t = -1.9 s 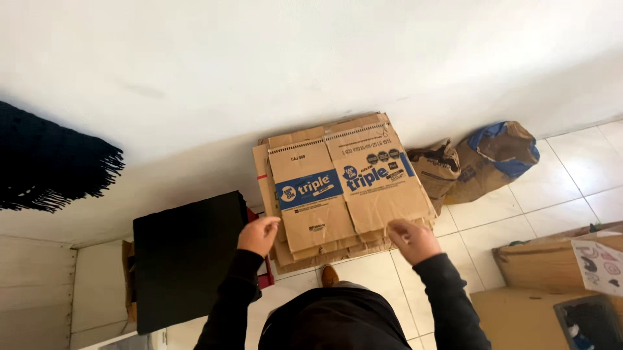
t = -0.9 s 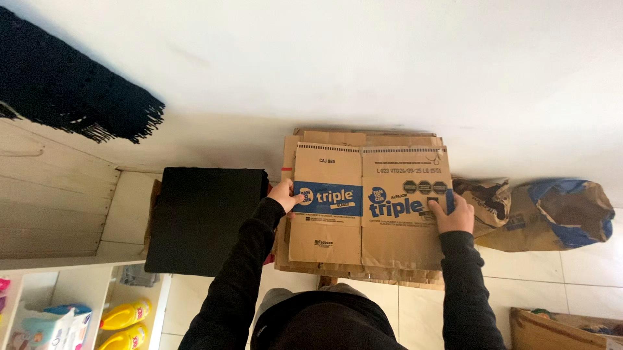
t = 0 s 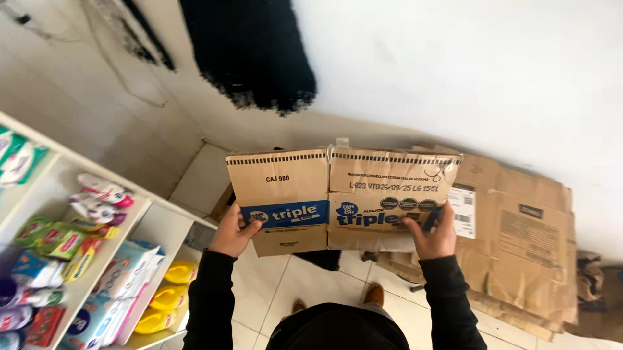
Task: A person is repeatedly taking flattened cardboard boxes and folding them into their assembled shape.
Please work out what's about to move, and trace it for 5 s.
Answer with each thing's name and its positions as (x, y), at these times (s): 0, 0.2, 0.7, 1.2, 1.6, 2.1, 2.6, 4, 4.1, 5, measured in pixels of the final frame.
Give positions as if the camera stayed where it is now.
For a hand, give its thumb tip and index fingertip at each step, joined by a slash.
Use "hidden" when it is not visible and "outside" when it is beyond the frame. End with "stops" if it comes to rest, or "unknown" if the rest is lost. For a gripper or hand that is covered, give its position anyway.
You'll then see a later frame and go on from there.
cardboard box with blue 'triple' print: (336, 201) (307, 203) (307, 193) (296, 190) (293, 190) (291, 188) (289, 187) (284, 186) stops
left hand: (260, 220)/(251, 197) (242, 233)/(230, 206) (263, 212)/(254, 199) (263, 220)/(255, 195) (250, 211)/(257, 192) (272, 199)/(278, 170) (265, 198)/(272, 165) (268, 197)/(277, 164) (272, 186)/(276, 156) (297, 184)/(293, 158)
right hand: (404, 220)/(443, 197) (372, 218)/(406, 194) (354, 209)/(376, 196) (331, 200)/(349, 180) (329, 223)/(335, 201) (290, 247)/(309, 219) (309, 215)/(327, 207) (315, 186)/(330, 170) (313, 186)/(328, 169) (297, 191)/(316, 176)

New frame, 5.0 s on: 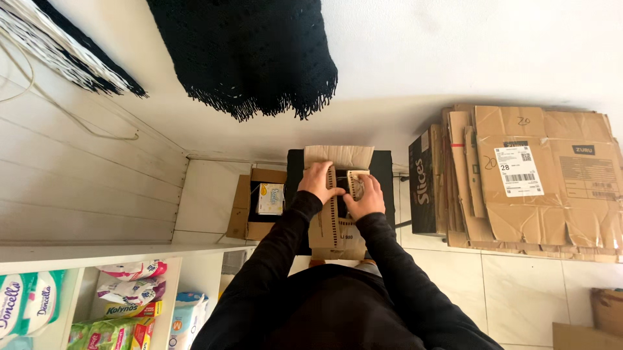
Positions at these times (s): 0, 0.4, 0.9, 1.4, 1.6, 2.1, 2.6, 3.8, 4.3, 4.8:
cardboard box with blue 'triple' print: (340, 204) (342, 202) (342, 201) (341, 204) (342, 204) (341, 205) (346, 188) (342, 207) stops
left hand: (348, 192)/(331, 164) (335, 184)/(349, 155) (337, 186)/(345, 160) (337, 181)/(335, 177) (335, 182)/(333, 175) (329, 192)/(320, 174) (314, 184)/(307, 174) (325, 237)/(309, 205) (331, 237)/(326, 202) (339, 247)/(335, 211)
right hand: (345, 197)/(359, 175) (352, 190)/(364, 170) (369, 183)/(374, 166) (379, 183)/(379, 166) (381, 184)/(380, 168) (340, 188)/(361, 177) (381, 179)/(383, 179) (351, 250)/(357, 224) (348, 224)/(360, 204) (337, 200)/(365, 188)

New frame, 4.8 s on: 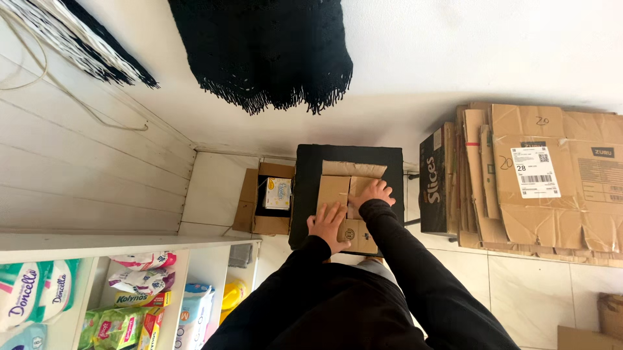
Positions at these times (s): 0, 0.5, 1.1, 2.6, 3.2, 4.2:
cardboard box with blue 'triple' print: (349, 206) (349, 206) (348, 207) (349, 215) (351, 216) outside
left hand: (348, 244)/(345, 207) (350, 177)/(337, 188) (339, 159)/(324, 173) (333, 208)/(322, 198) (334, 223)/(320, 213) outside/(455, 324)
right hand: (347, 196)/(375, 185) (356, 197)/(376, 180) (362, 195)/(377, 179) (357, 209)/(375, 209) (361, 217)/(376, 207) outside

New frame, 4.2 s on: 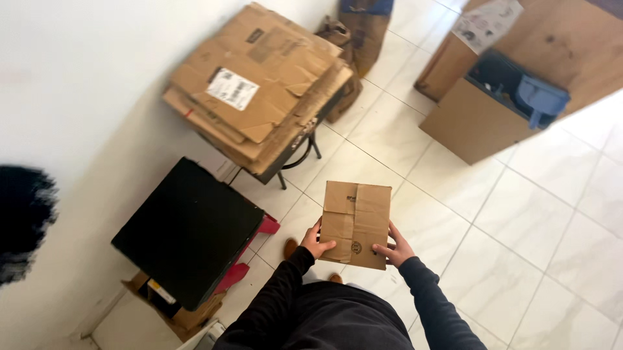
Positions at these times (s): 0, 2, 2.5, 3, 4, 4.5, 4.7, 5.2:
cardboard box with blue 'triple' print: (355, 225) (344, 162) stops
ZURU cardboard box with white shipping label: (253, 73) (253, 73) (253, 73) (253, 73) (255, 78) (251, 73) (253, 73) (232, 57)
left hand: (338, 241)/(323, 214) (329, 207)/(325, 205) (315, 246)/(312, 240) (274, 224)/(273, 219) (223, 125)/(217, 134) (229, 123)/(217, 134) (228, 125)/(218, 136) (218, 121)/(196, 121)
right hand: (368, 246)/(387, 218) (365, 253)/(371, 254) unknown

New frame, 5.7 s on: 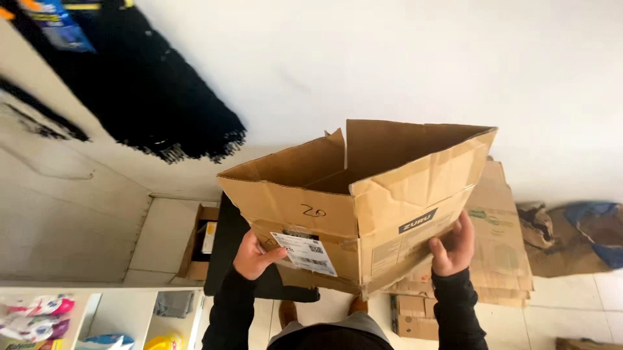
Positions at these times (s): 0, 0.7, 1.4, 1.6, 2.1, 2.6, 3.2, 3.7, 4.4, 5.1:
ZURU cardboard box with white shipping label: (356, 206) (246, 242) (245, 245) (241, 246) (231, 249) (240, 252) (250, 253) (253, 250) (251, 246) (249, 253)
left hand: (290, 253)/(282, 225) (217, 285)/(209, 269) (213, 284)/(209, 248) (197, 261)/(201, 232) (224, 260)/(209, 221) (218, 253)/(215, 221) (253, 259)/(238, 225) (260, 256)/(241, 223) (254, 237)/(249, 218) (251, 232)/(254, 227)
right hand: (430, 237)/(463, 208) (292, 232)/(290, 206) (306, 271)/(288, 247) (291, 302)/(278, 266) (257, 306)/(264, 283) (273, 273)/(285, 276) (260, 254)/(283, 242) (266, 241)/(285, 221) (273, 234)/(287, 212) (272, 239)/(287, 220)

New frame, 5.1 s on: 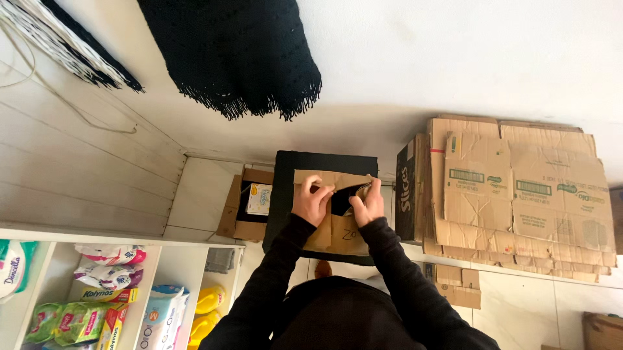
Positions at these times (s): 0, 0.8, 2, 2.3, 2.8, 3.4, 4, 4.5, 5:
ZURU cardboard box with white shipping label: (335, 211) (334, 209) (330, 202) (336, 193) (335, 200) (339, 205) (334, 203) (333, 197) (334, 197)
left hand: (332, 191)/(333, 185) (313, 202)/(315, 191) (271, 192)/(284, 184) (279, 194)/(295, 188) (288, 206)/(299, 198) (313, 196)/(305, 183) (303, 179)/(315, 160) (300, 177)/(315, 160) (327, 182)/(319, 165)
right hand: (352, 198)/(365, 180) (342, 193)/(360, 172) (390, 190)/(378, 183) (371, 203)/(375, 185) (354, 235)/(372, 212) (359, 241)/(365, 220) (357, 259)/(364, 253) (348, 221)/(357, 209) (328, 203)/(362, 175)

